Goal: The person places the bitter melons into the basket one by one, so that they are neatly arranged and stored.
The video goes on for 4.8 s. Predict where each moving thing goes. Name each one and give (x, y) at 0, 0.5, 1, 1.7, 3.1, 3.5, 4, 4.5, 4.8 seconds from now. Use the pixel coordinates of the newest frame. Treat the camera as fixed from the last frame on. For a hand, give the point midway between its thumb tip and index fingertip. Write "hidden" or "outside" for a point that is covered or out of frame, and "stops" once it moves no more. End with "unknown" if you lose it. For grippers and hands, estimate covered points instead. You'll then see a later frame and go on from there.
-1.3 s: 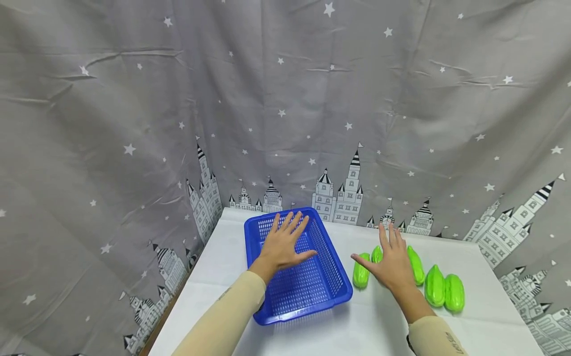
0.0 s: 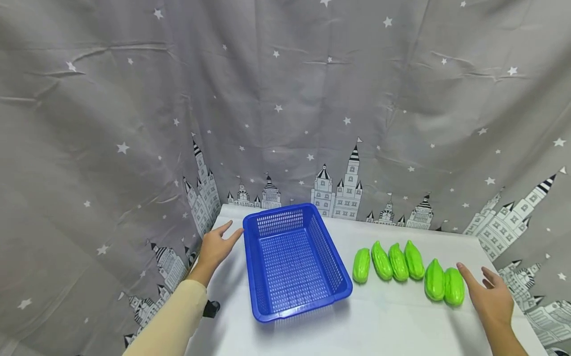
green bitter melon: (454, 287) (454, 287) (454, 287) (452, 285) (465, 271) (474, 255) (460, 249) (417, 236) (390, 226)
left hand: (227, 225) (229, 236) (237, 249) (237, 249) unknown
right hand: (464, 267) (464, 279) (458, 293) (451, 294) (462, 281) (469, 261) (455, 255) (414, 239) (386, 230)

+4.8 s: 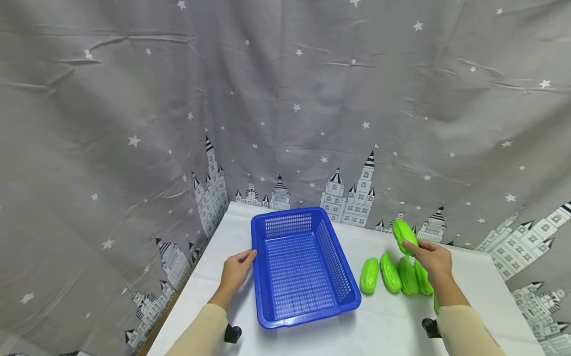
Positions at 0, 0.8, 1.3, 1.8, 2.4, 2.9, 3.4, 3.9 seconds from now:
green bitter melon: (405, 236) (331, 217) (302, 228) (286, 238) (279, 249) (271, 253) stops
right hand: (400, 240) (326, 221) (298, 231) (280, 244) (272, 257) (264, 260) (267, 246) (273, 225)

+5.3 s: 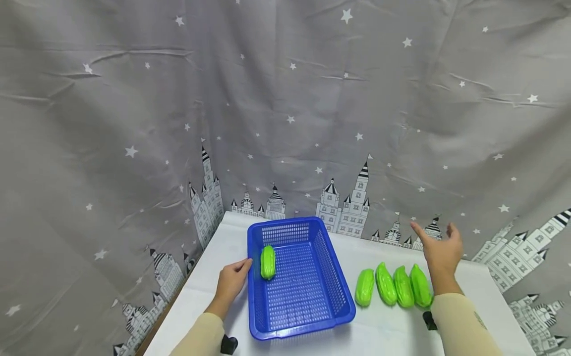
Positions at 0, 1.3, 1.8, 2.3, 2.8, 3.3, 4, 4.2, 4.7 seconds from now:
green bitter melon: (440, 308) (440, 308) (443, 306) (444, 306) (461, 269) (431, 255) (343, 230) (323, 231) (294, 245)
right hand: (422, 223) (442, 292) (434, 310) (434, 311) (449, 275) (420, 259) (333, 233) (315, 235) (287, 249)

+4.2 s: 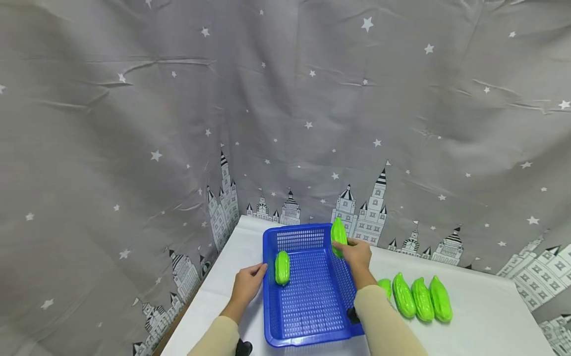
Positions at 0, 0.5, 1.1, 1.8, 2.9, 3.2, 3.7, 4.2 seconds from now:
green bitter melon: (339, 237) (308, 250) (299, 263) stops
right hand: (330, 241) (301, 254) (291, 268) (290, 266) (327, 219) (362, 221) (434, 253) (437, 279)

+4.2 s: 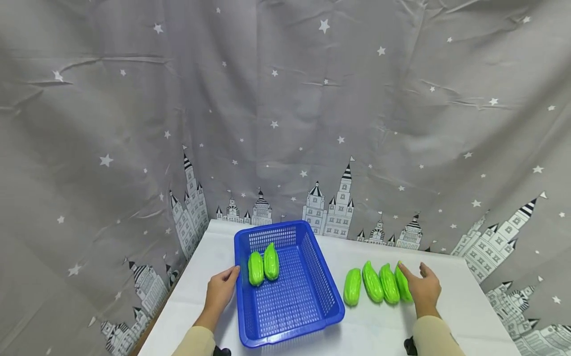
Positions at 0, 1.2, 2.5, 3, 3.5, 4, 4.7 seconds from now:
green bitter melon: (403, 284) (407, 280) (354, 234) (320, 233) (293, 244) (286, 256) (283, 262)
right hand: (402, 264) (400, 286) (348, 240) (313, 239) (287, 249) (280, 261) (276, 271)

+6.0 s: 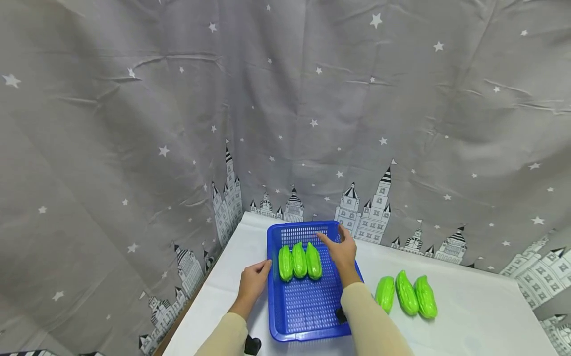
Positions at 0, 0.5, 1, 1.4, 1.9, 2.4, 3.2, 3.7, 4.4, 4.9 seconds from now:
green bitter melon: (426, 298) (426, 298) (426, 298) (426, 298) (425, 295) (425, 294) (441, 273) (396, 244) (340, 230) (332, 239)
right hand: (320, 229) (373, 231) (423, 253) (426, 273) (417, 292) (414, 296) (430, 272) (386, 244) (332, 230) (324, 241)

